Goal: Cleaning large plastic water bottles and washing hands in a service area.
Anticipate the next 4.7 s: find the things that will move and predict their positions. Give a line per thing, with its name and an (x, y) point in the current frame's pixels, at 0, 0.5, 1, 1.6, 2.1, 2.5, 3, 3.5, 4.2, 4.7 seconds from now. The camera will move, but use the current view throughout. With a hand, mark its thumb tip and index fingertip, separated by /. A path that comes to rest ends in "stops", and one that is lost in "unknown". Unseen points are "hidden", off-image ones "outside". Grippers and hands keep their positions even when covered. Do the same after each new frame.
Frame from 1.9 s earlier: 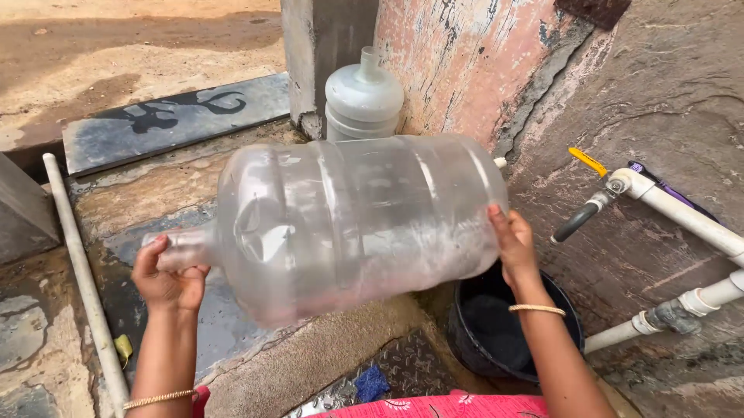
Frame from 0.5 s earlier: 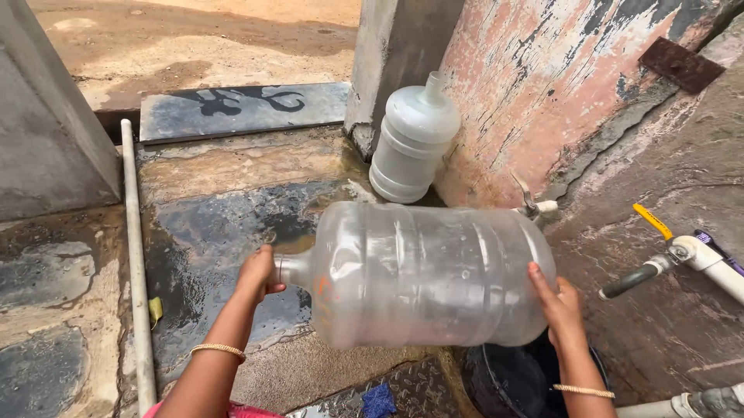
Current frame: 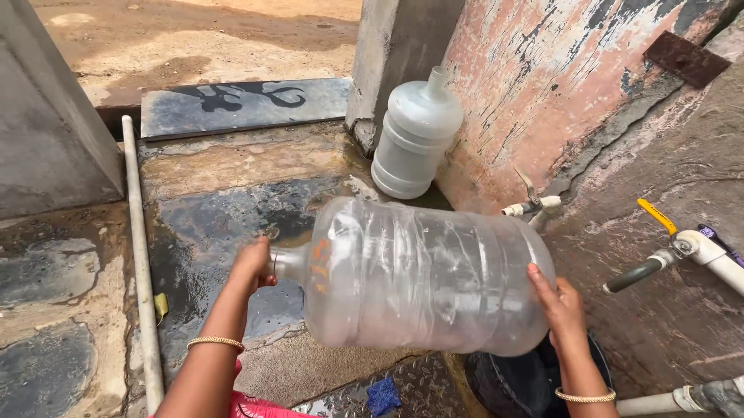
clear plastic water bottle with orange marking: (418, 276) (433, 273) (444, 281) (426, 222) (424, 203) (387, 158) (389, 131) (368, 161) (375, 146) (356, 161)
left hand: (261, 236)/(271, 248) (255, 228)/(268, 237) (243, 231)/(260, 246) (273, 243)/(289, 259) (300, 263)/(326, 269) (322, 247)/(343, 247) (316, 238)/(337, 238) (309, 239)/(329, 238) (302, 249)/(323, 244) (306, 257)/(327, 251)
right hand: (541, 269)/(538, 277) (568, 294)/(563, 289) (584, 273)/(574, 275) (559, 178)/(564, 182) (511, 124)/(545, 115) (422, 103)/(470, 53) (432, 77)/(464, 18) (393, 208)/(416, 112) (361, 158)/(404, 59) (342, 218)/(383, 104)

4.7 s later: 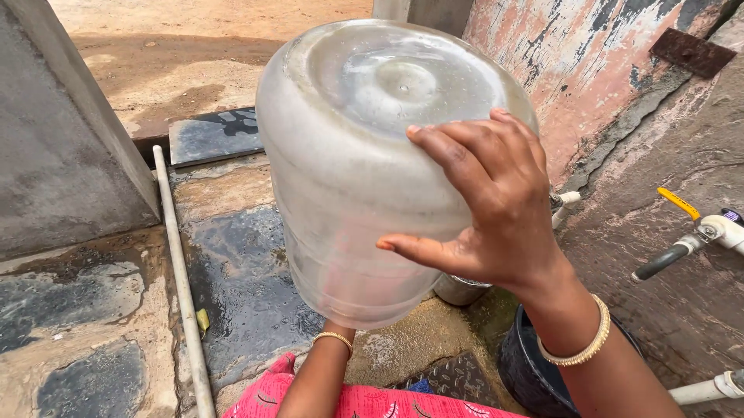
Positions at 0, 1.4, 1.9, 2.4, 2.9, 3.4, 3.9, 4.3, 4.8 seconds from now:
clear plastic water bottle with orange marking: (378, 180) (405, 170) (406, 202) (406, 196) (480, 151) (495, 146) (542, 149) (506, 169) (480, 183)
left hand: (329, 275)/(349, 267) (385, 231)/(402, 217) (386, 237)/(404, 226) (377, 244)/(400, 241) (378, 258)/(403, 262) (359, 267)/(379, 258) (385, 265)/(404, 258) (391, 263)/(412, 256) (390, 255)/(415, 248)
right hand: (379, 244)/(415, 133) (463, 171)/(506, 57) (448, 213)/(470, 97) (454, 194)/(484, 87) (548, 155)/(549, 25) (659, 80)/(645, 28) (615, 132)/(651, 67) (562, 211)/(591, 84) (710, 212)/(642, 130)

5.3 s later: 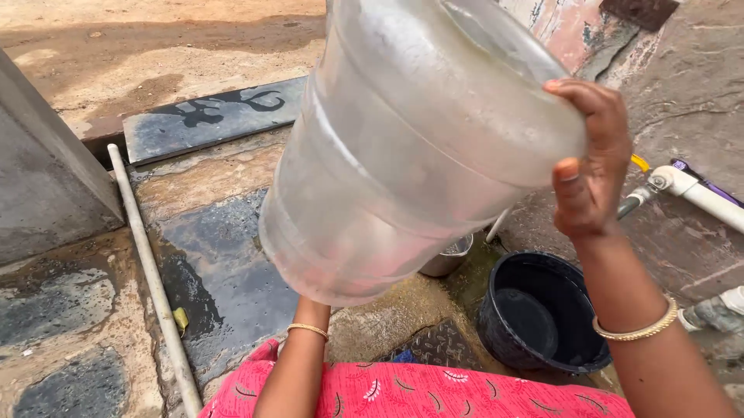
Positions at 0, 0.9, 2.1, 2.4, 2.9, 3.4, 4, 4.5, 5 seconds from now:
clear plastic water bottle with orange marking: (413, 151) (352, 256) (332, 264) (360, 267) (365, 273) (349, 270) (339, 262) (350, 255) (355, 248)
left hand: (296, 222)/(314, 210) (304, 193)/(294, 187) (261, 201)/(253, 197) (277, 211)/(267, 209) (296, 209)/(282, 210) (281, 217)/(262, 210) (269, 217)/(239, 219) (287, 223)/(267, 209) (311, 215)/(294, 207)
right hand: (586, 159)/(573, 101) (472, 246)/(469, 256) (419, 289)/(408, 299) (486, 268)/(475, 265) (469, 248)/(465, 256) (428, 281)/(438, 277) (423, 280)/(423, 284) (510, 283)/(501, 279) (419, 212)/(413, 213)

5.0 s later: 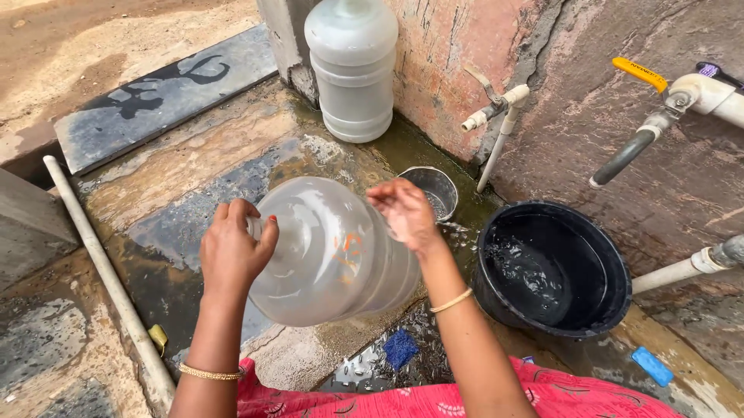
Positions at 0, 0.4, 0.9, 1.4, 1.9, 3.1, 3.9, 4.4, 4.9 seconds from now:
clear plastic water bottle with orange marking: (331, 252) (331, 251) (311, 246) (306, 260) (310, 253) (348, 266) (339, 265) (320, 262) (321, 254)
left hand: (273, 223)/(253, 217) (261, 226)/(242, 223) (224, 224)/(208, 228) (213, 229)/(197, 238) (228, 224)/(205, 225) (260, 230)/(245, 228) (238, 231)/(224, 232) (223, 229)/(197, 241) (229, 230)/(208, 238)
right hand: (402, 198)/(394, 200) (305, 291)/(297, 260) (412, 278)/(416, 275) (526, 266)/(522, 264) (320, 265)/(327, 230) (508, 241)/(507, 246) (461, 262)/(465, 256) (523, 254)/(523, 256) (349, 257)/(360, 229)

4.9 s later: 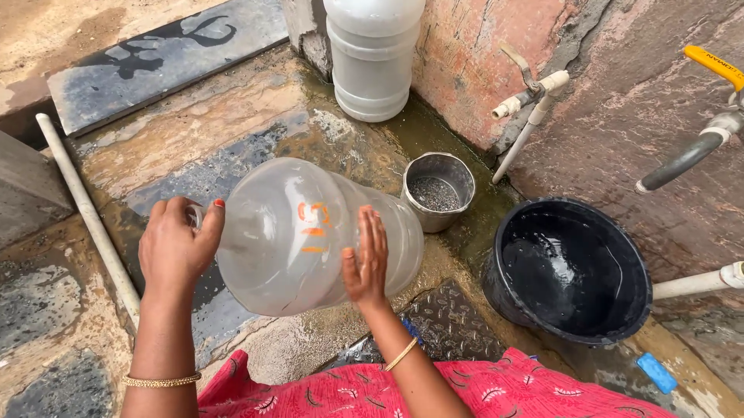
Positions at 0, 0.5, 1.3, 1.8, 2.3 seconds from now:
clear plastic water bottle with orange marking: (320, 238) (311, 237) (307, 66) (278, 42) (163, 67)
left hand: (218, 207)/(193, 215) (162, 211)/(149, 223) (119, 234)/(141, 211) (231, 205)/(262, 210) (238, 199)/(275, 199)
right hand: (350, 242)/(363, 212) (431, 239)/(426, 240) outside unknown

